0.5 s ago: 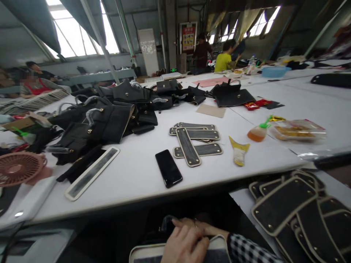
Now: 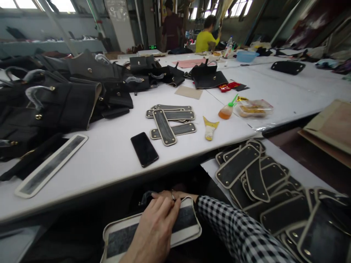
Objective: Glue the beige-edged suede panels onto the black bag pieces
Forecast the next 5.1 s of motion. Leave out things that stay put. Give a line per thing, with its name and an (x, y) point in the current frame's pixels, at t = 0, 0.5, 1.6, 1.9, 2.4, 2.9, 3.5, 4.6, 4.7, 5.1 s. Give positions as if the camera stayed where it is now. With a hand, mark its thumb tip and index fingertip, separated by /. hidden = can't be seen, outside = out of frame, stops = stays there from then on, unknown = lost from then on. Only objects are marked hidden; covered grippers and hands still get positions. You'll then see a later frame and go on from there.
black bag with beige-edged base panel: (151, 234) (152, 234) (154, 230) (157, 229) (163, 227) (165, 228) (161, 227) (132, 245) (133, 244) (137, 242)
left hand: (170, 220)/(182, 200) (173, 225)/(183, 202) (151, 213)/(155, 216) (151, 217)/(156, 219) (136, 193)/(139, 202) (146, 194)/(147, 194) (147, 192)/(148, 194) (113, 238)/(118, 222) (105, 246)/(118, 219) (105, 222)/(114, 222)

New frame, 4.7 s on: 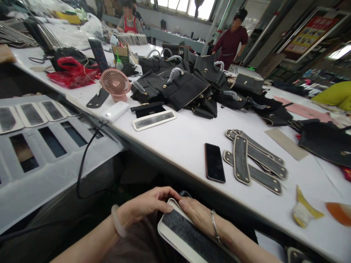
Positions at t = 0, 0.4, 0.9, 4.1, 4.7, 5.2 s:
black bag with beige-edged base panel: (193, 240) (194, 242) (203, 250) (195, 236) (203, 252) (198, 244)
left hand: (173, 215)/(181, 203) (181, 199)/(179, 203) (187, 216)/(186, 208) outside outside outside
right hand: (178, 199)/(170, 211) (177, 203)/(169, 196) (202, 223)/(191, 206) outside outside outside

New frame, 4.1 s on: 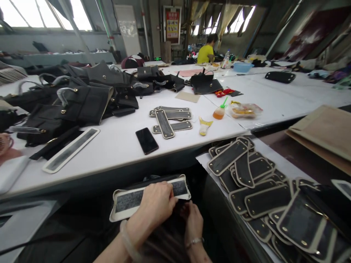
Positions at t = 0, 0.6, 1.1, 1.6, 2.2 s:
left hand: (175, 197)/(171, 200) (168, 198)/(170, 202) (164, 199)/(168, 204) (149, 208)/(152, 212) (136, 209)/(139, 204)
right hand: (191, 203)/(184, 205) (176, 223)/(173, 206) (175, 217)/(169, 202) (164, 224)/(162, 209) (150, 228)/(147, 212)

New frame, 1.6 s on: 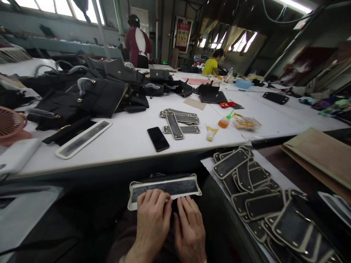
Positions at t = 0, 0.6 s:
left hand: (167, 199)/(170, 203) (144, 203)/(147, 199)
right hand: (179, 216)/(178, 201) (165, 219)/(166, 203)

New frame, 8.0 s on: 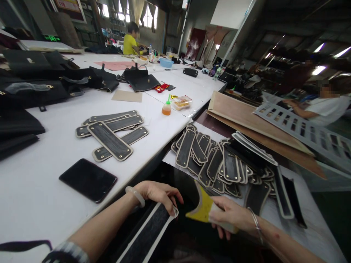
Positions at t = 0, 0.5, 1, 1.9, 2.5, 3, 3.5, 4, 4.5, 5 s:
black bag with beige-edged base panel: (145, 239) (148, 233) (149, 233) (149, 232) (136, 246) outside (134, 262) (138, 252) (140, 256) (141, 254)
yellow scraper with curved blade: (209, 210) (188, 222) (186, 220) (181, 222) (168, 223) (162, 250) (175, 226) (184, 209) (193, 199) (172, 187)
left hand: (176, 223)/(184, 208) (174, 215)/(181, 192) (173, 214)/(180, 189) (170, 213)/(181, 187) (177, 195)/(176, 181) (179, 215)/(176, 183) (162, 199)/(170, 194) (159, 199)/(171, 194) (162, 203)/(166, 196) (160, 203)/(151, 181)
right hand: (206, 216)/(204, 212) (190, 220)/(192, 226) (188, 219)/(190, 226) (182, 220)/(184, 231) (170, 217)/(169, 234) (160, 237)/outside unknown

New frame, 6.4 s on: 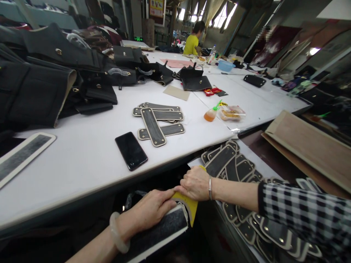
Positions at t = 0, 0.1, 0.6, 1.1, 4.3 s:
black bag with beige-edged base panel: (154, 234) (152, 233) (148, 238) (138, 241) (122, 255)
yellow scraper with curved blade: (191, 201) (190, 201) (190, 210) (184, 221) (164, 205)
left hand: (178, 202)/(180, 204) (178, 202)/(181, 204) (179, 204)/(182, 206) (184, 193)/(183, 206) outside/(95, 238)
right hand: (175, 188)/(186, 188) (175, 188)/(187, 188) (178, 191)/(188, 198) (180, 199)/(187, 208) (157, 199)/(169, 199)

